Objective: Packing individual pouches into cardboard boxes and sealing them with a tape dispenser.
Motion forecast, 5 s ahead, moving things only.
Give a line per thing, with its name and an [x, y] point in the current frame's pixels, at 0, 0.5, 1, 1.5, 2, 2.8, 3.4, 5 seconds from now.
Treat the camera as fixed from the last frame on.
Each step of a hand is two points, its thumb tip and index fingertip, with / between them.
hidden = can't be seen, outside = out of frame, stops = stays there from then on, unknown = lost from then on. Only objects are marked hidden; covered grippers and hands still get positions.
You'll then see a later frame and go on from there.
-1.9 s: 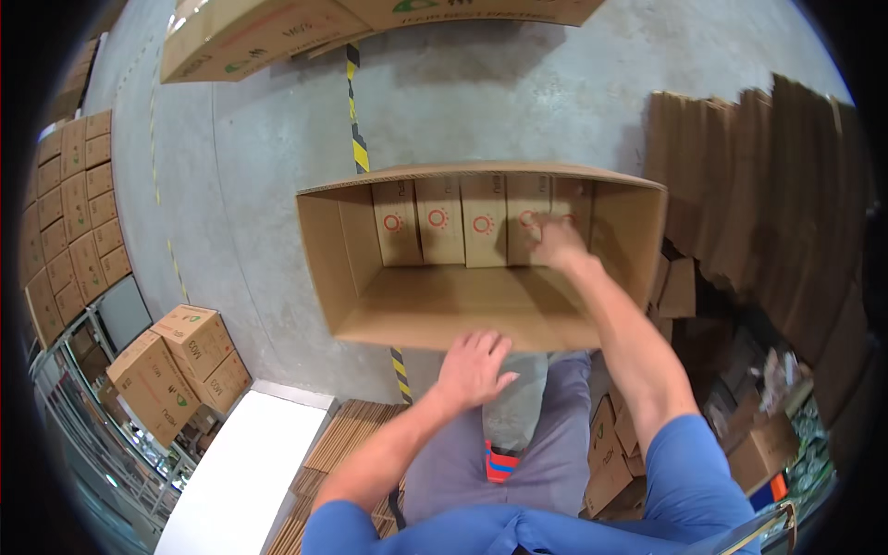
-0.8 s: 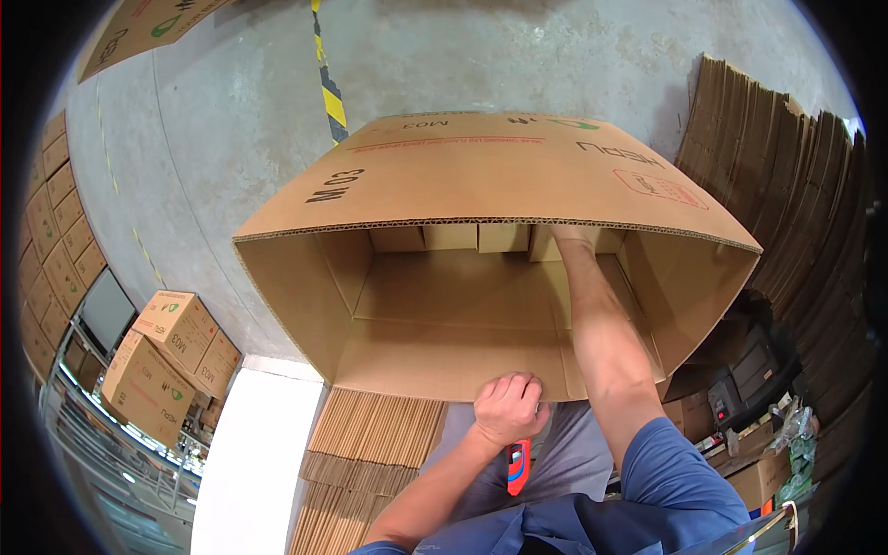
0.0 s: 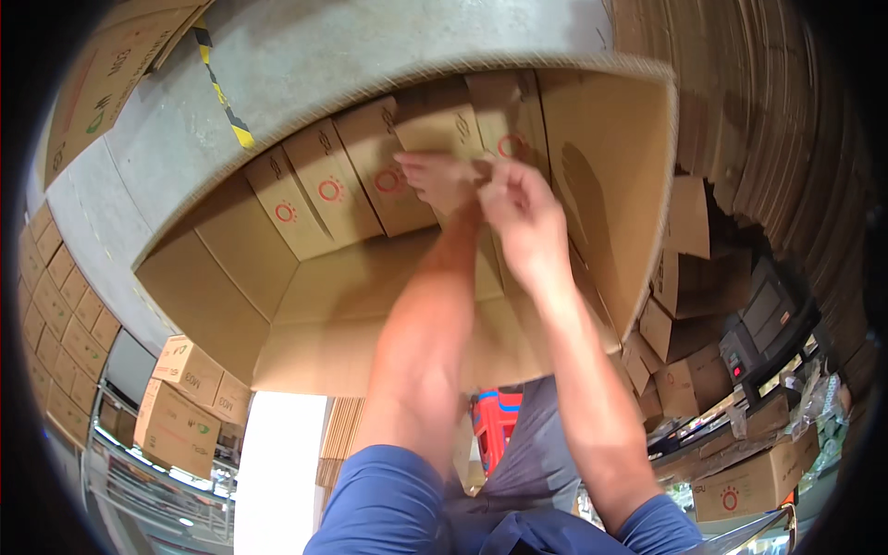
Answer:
small taped cardboard box: [444, 146] [422, 359] outside outside [759, 489] [759, 506] [760, 510] [758, 467]
orange and blue tape dispenser: hidden [784, 500] [784, 500] [781, 477] hidden hidden hidden hidden
small red cutter: hidden hidden hidden hidden hidden [778, 513] [758, 503] hidden
left hand: [468, 156]/[391, 160] [390, 430]/[272, 335] unknown
right hand: [486, 194]/[495, 174] [586, 375]/[607, 320] outside/[705, 541] [752, 483]/[767, 484] unknown

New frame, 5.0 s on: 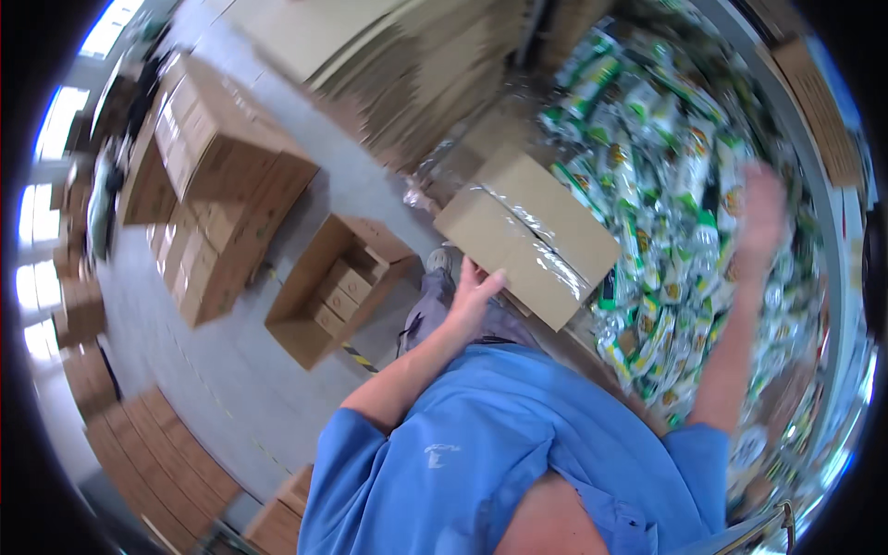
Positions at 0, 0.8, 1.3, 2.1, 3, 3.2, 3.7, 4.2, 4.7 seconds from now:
small taped cardboard box: [527, 236] [331, 300] [351, 263] [374, 277] [372, 258] [372, 258] [372, 258] [372, 258] hidden
small taped cardboard box: [516, 225] [516, 225] [516, 225] [516, 225] [516, 225] [505, 251] [323, 271] [320, 318] [316, 314]
left hand: [502, 274]/[487, 250] [319, 311]/[343, 283] [361, 337]/[355, 333] [366, 350]/[355, 341] [495, 302]/[476, 266] [497, 285]/[498, 270] [345, 307]/[315, 272] [333, 314]/[313, 325] [325, 239]/[296, 219]
right hand: [737, 206]/[744, 182] [384, 300]/[391, 263] [364, 269]/[375, 244] [386, 282]/[384, 262] [570, 218]/[588, 203] [546, 254]/[564, 234] [406, 309]/[410, 292] [412, 325]/[415, 316] [352, 283]/[351, 276]

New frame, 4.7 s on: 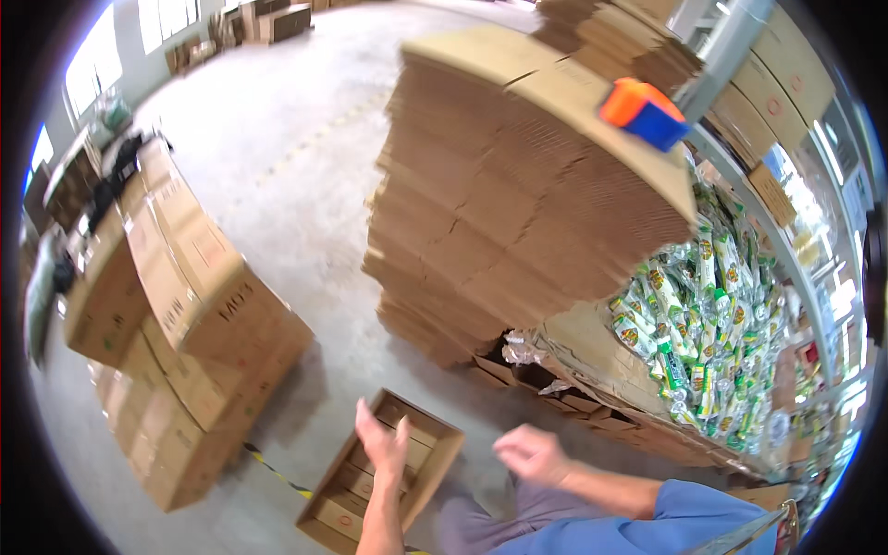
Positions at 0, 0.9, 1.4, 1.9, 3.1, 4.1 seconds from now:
orange and blue tape dispenser: [644, 114] [644, 114] [644, 114] [644, 114] [644, 114] [690, 371]
folding cardboard box with red logo: [534, 90] [644, 369] [680, 362] [647, 377] [632, 354] [647, 357]
left hand: [400, 426]/[359, 406] [671, 444]/[680, 429] [660, 336]/[629, 318] [638, 346]/[614, 317] [630, 364]/[622, 337] [655, 348]/[641, 341]
right hand: [509, 453]/[505, 446] [692, 259]/[684, 229] [710, 390]/[711, 380] [683, 418]/[674, 404] [662, 368]/[658, 359] [699, 374]/[692, 381]

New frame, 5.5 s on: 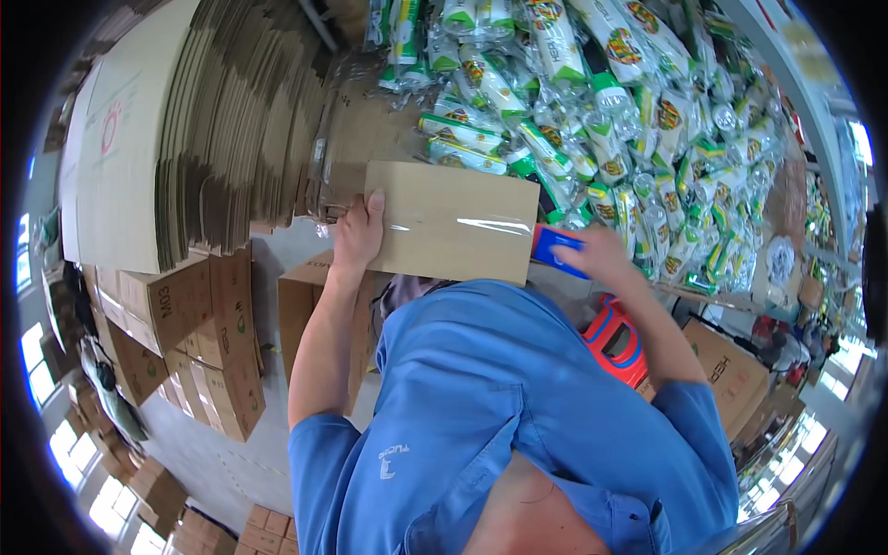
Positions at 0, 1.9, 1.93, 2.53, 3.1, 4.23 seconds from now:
orange and blue tape dispenser: [561, 250] [116, 142] stops
folding cardboard box with red logo: [451, 222] [465, 268] [465, 268] [446, 224] [481, 222] [481, 222]
green and white pouch: hidden [522, 193] [521, 193] [544, 199] [424, 192] [407, 186]
green and white pouch: [466, 157] [465, 172] [462, 171] [357, 187] [370, 180] [440, 204]
green and white pouch: [462, 133] [462, 151] [458, 150] [357, 164] [385, 164] [399, 176]
left hand: [382, 200]/[362, 197] [448, 183]/[462, 144] [445, 183]/[456, 144] [360, 199]/[359, 188] [394, 192]/[371, 192] [399, 203]/[393, 201]
right hand: [556, 257]/[575, 252] [533, 219]/[544, 202] [536, 221]/[545, 203] [528, 233]/[535, 219] [415, 210]/[426, 212] [431, 217]/[440, 223]

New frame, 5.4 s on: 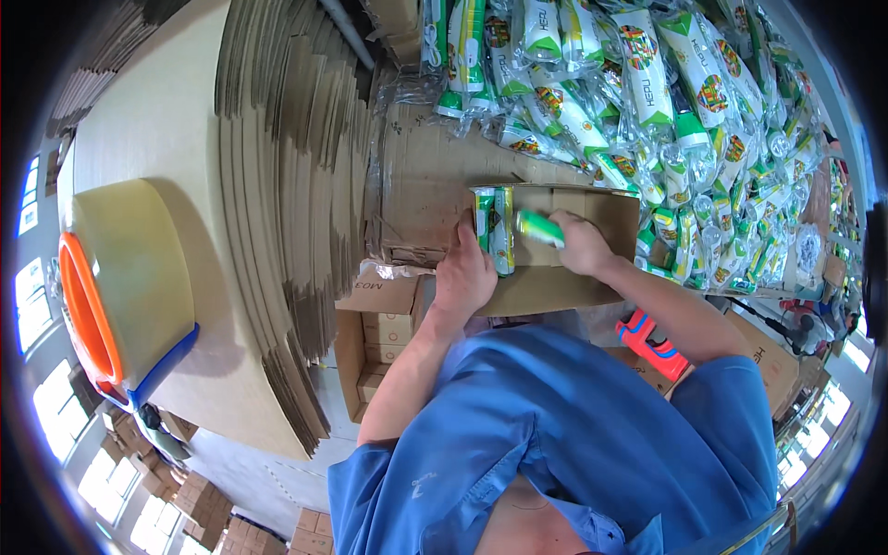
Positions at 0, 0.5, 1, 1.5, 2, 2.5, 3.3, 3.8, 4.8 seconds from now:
green and white pouch: hidden [562, 106] [555, 109] [579, 238] [549, 223] stops
green and white pouch: [470, 50] [470, 50] [470, 27] [444, 167] [464, 222] [564, 230] [558, 227] [571, 212] [566, 229]
green and white pouch: hidden hidden hidden hidden hidden [620, 219] [572, 251] [586, 214] [582, 230]
green and white pouch: hidden hidden [650, 67] [650, 67] [650, 67] [650, 67] [650, 67] [650, 67] [626, 62]
left hand: [478, 255]/[460, 213] [480, 252]/[466, 211] [488, 59]/[452, 55] [462, 206]/[440, 201] [468, 255]/[449, 239] [568, 249]/[548, 244] [538, 284]/[543, 270] [548, 286]/[544, 278] [639, 97]/[586, 71]
right hand: [551, 250]/[549, 241] [526, 247]/[533, 232] [566, 121]/[575, 104] [573, 255]/[577, 228] [587, 232]/[590, 200] [630, 224]/[635, 205] [564, 242]/[556, 228] [556, 223]/[581, 207] [677, 227]/[684, 204]

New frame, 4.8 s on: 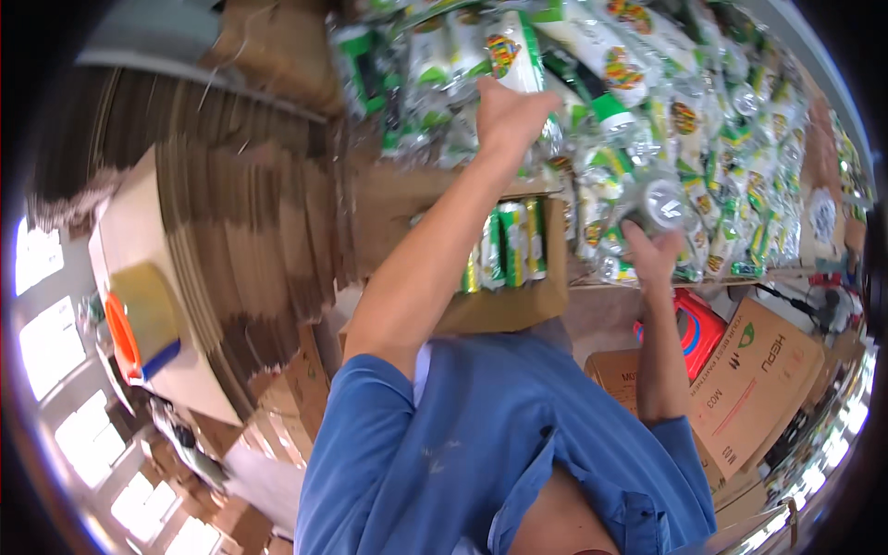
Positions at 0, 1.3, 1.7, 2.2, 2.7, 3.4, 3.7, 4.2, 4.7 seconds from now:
green and white pouch: [519, 72] [417, 281] [441, 257] [445, 266] stops
green and white pouch: [655, 211] [432, 285] [466, 249] [461, 261] [461, 261] [461, 261] [461, 261] hidden hidden
green and white pouch: [393, 111] [393, 111] [393, 111] [396, 119] [385, 157] [397, 199] [387, 245] [399, 243] [374, 258]
green and white pouch: hidden hidden hidden hidden hidden [449, 171] [506, 238] [494, 260] [469, 267]
left hand: [546, 102]/[497, 91] [431, 318]/[420, 270] [429, 279]/[408, 251] [424, 148]/[399, 144] [411, 190]/[382, 173] [413, 235]/[387, 226] [409, 271]/[402, 264] [418, 278]/[402, 263] [402, 290]/[376, 269]
right hand: [621, 228]/[631, 201] [460, 299]/[441, 263] [452, 280]/[471, 255] [507, 177]/[523, 179] [493, 171]/[505, 176] [442, 141]/[449, 148] [495, 220]/[488, 183] [490, 291]/[513, 280] [474, 280]/[492, 242]

